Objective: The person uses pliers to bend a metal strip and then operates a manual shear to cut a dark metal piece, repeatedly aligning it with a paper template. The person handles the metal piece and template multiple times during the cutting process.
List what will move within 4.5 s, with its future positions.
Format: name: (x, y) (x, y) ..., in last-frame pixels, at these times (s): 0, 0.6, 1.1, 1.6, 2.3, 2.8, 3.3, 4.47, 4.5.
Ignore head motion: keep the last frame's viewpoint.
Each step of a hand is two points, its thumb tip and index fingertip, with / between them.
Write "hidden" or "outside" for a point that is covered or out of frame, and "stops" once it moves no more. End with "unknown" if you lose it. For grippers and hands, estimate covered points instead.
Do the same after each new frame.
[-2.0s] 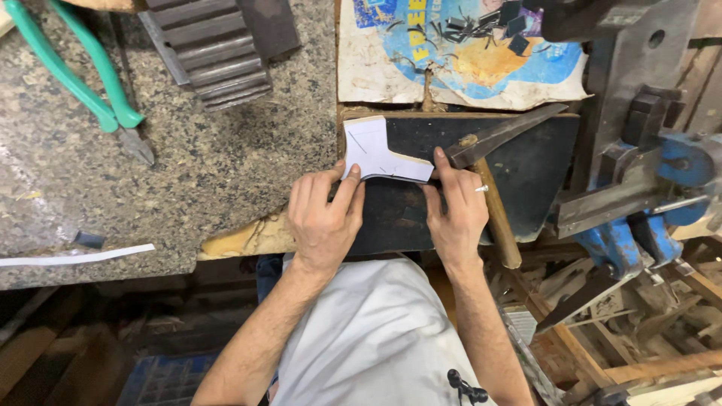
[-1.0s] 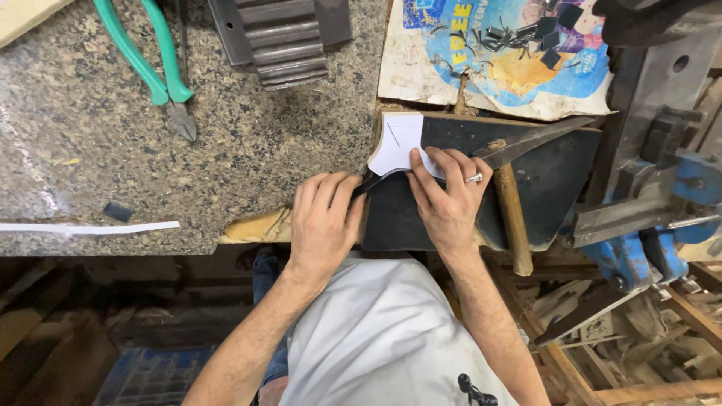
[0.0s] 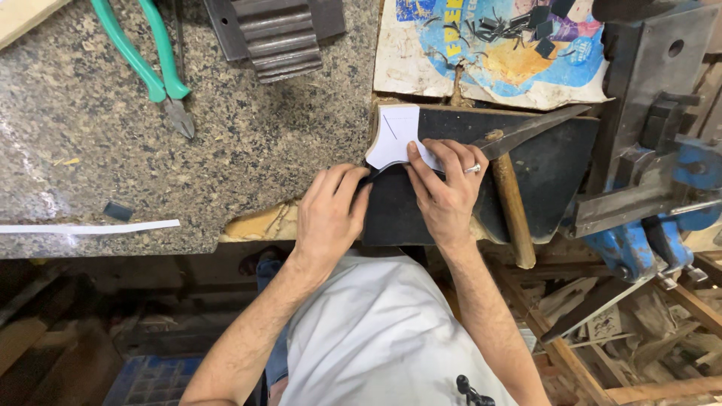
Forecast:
bent dark metal strip: (387, 167) (497, 240) (711, 201) outside (707, 106) (699, 115) (716, 107) (404, 200) (400, 197)
long steel lever handle of the shear: (589, 308) (589, 308) (567, 302) (555, 315) (548, 299) (543, 297) (546, 290) (567, 308) (567, 308)
left hand: (367, 187)/(365, 170) (461, 260)/(477, 235) (643, 202)/(706, 197) (686, 110)/outside (655, 100)/(710, 101) (645, 107)/(699, 110) (664, 110)/(711, 109) (378, 221)/(378, 213) (371, 217)/(371, 211)
right hand: (409, 166)/(411, 144) (504, 238)/(535, 223) (550, 324)/(567, 328) (566, 374)/(574, 376) (555, 346)/(561, 351) (544, 346)/(550, 350) (543, 338)/(547, 344) (423, 204)/(433, 194) (416, 200)/(428, 188)

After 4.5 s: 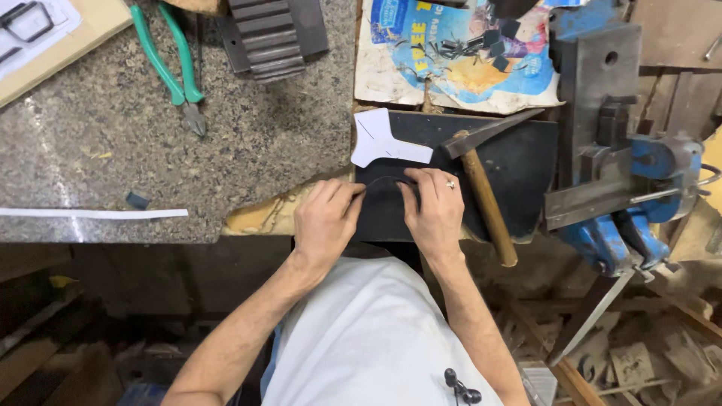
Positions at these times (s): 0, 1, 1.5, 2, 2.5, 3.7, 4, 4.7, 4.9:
bent dark metal strip: (385, 178) (364, 153) (358, 158) (360, 158) (364, 156) (407, 182) (347, 173) (345, 155) (351, 153)
white Y-shaped paper template: (380, 142) (372, 140) (375, 147) (377, 150) (371, 146) (360, 142) (360, 142) (361, 148) (357, 149)
left hand: (361, 196)/(360, 189) (352, 165)/(346, 140) (334, 181)/(330, 159) (337, 183)/(343, 160) (339, 185)/(347, 162) (377, 207)/(383, 190) (322, 202)/(327, 184) (336, 157)/(339, 134) (337, 154)/(342, 137)
right hand: (401, 183)/(408, 168) (380, 158)/(379, 134) (381, 162)/(378, 136) (379, 160)/(379, 135) (376, 164)/(379, 134) (460, 234)/(482, 206) (375, 187)/(381, 158) (367, 165)/(373, 141) (385, 178)/(411, 154)

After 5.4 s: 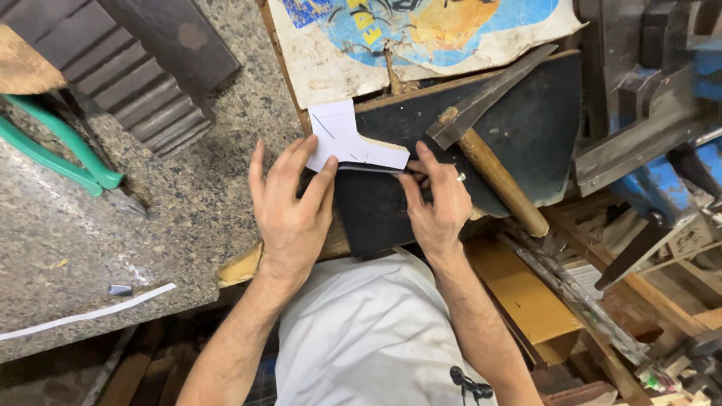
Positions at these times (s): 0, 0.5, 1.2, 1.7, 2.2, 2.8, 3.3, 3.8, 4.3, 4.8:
bent dark metal strip: (352, 166) (341, 165) (364, 194) (416, 239) (491, 244) outside outside outside outside outside
long steel lever handle of the shear: (634, 255) (634, 255) (634, 255) (634, 255) (634, 255) (615, 247) (599, 251) (593, 234) (589, 242) (581, 236)
left hand: (328, 176)/(329, 161) (323, 174)/(314, 153) (351, 217)/(340, 186) (405, 281)/(402, 238) (455, 282)/(486, 269) outside (705, 33)/outside (693, 29)/outside (693, 33)/(712, 15) (683, 33)/(699, 18)
right hand: (404, 171)/(421, 144) (406, 164)/(396, 146) (432, 185)/(436, 187) (483, 210)/(489, 211) (544, 242)/(559, 245) (606, 292)/(629, 289) (629, 314)/(647, 311) (613, 296)/(624, 298) (607, 298)/(616, 299) (594, 296)/(599, 298)

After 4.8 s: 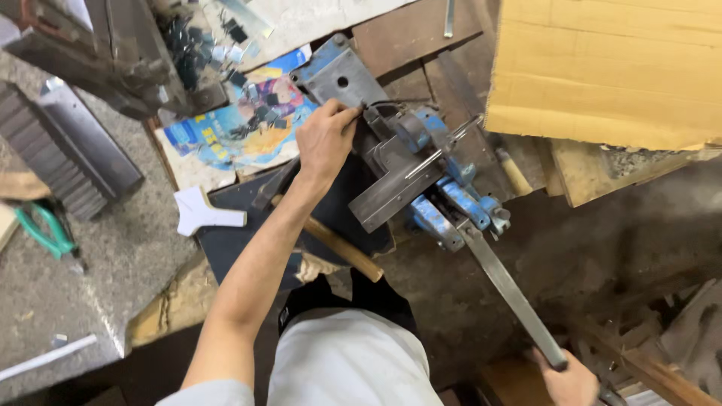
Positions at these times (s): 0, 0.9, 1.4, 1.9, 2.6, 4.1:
bent dark metal strip: (372, 104) (325, 149) (225, 262) (193, 245) (194, 213) (213, 231)
white Y-shaped paper template: (201, 214) (201, 214) (201, 214) (201, 214) (193, 199) (187, 201)
left hand: (352, 122)/(355, 114) (308, 180)/(306, 159) (202, 290)/(201, 275) (174, 257)/(169, 249) (180, 217)/(171, 196) (195, 244)/(211, 226)
right hand: (541, 358)/(553, 362) (526, 292)/(548, 273) (277, 250)/(262, 247) (227, 243)/(221, 238) (236, 213)/(233, 198) (270, 211)/(266, 210)

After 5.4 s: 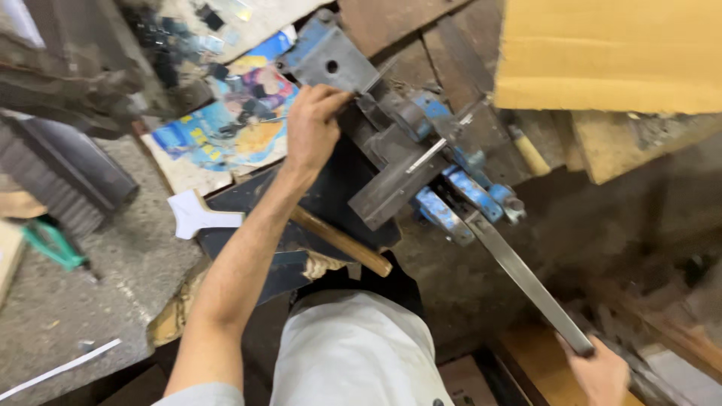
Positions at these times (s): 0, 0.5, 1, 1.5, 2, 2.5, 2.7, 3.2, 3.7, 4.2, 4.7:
bent dark metal strip: (358, 95) (364, 91) (365, 82) (360, 85) (329, 143) (222, 284) (201, 262) (176, 237) (185, 228) (191, 226) (192, 226)
long steel lever handle of the shear: (530, 285) (531, 277) (537, 275) (525, 277) (520, 287) (513, 283) stops
left hand: (333, 111)/(350, 92) (331, 115)/(355, 94) (333, 109)/(351, 89) (341, 104)/(349, 88) (329, 159)/(328, 144) (224, 297)/(235, 279) (194, 283)/(199, 271) (161, 258)/(146, 245) (173, 232)/(165, 222) (177, 229)/(167, 220) (182, 230)/(169, 220)
right hand: (561, 336)/(581, 342) (564, 329)/(582, 337) (572, 330)/(592, 332) (555, 332)/(574, 334) (531, 324)/(559, 307) (251, 264)/(220, 252) (217, 257)/(206, 254) (204, 235)/(188, 219) (215, 229)/(205, 209) (229, 226)/(220, 208) (230, 224)/(219, 211)

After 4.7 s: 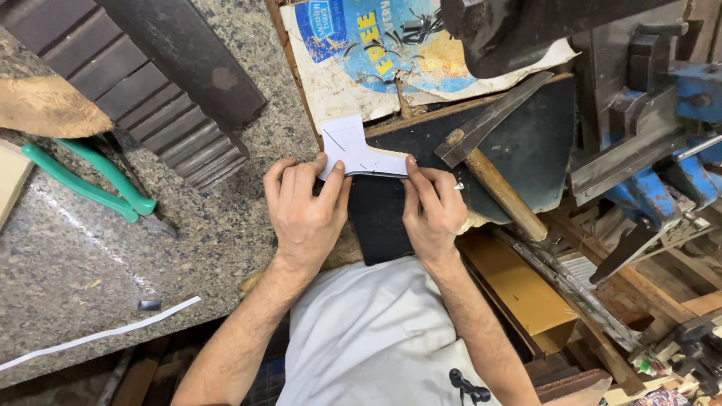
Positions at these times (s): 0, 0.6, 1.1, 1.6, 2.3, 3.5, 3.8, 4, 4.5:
bent dark metal strip: (361, 174) (360, 174) (363, 171) (385, 190) (566, 279) (646, 368) (660, 376) (663, 376) (579, 324)
left hand: (345, 178)/(338, 164) (347, 178)/(338, 167) (346, 180)/(339, 168) (371, 202)/(365, 191) (562, 287)/(574, 266) (665, 361)/(636, 373) (667, 366)/(645, 386) (674, 371)/(651, 388) (564, 303)/(561, 325)
right hand: (408, 177)/(410, 160) (409, 175)/(412, 156) (410, 172)/(408, 153) (428, 188)/(432, 191) (649, 279)/(697, 281) (707, 349)/outside outside outside (630, 324)/(688, 331)

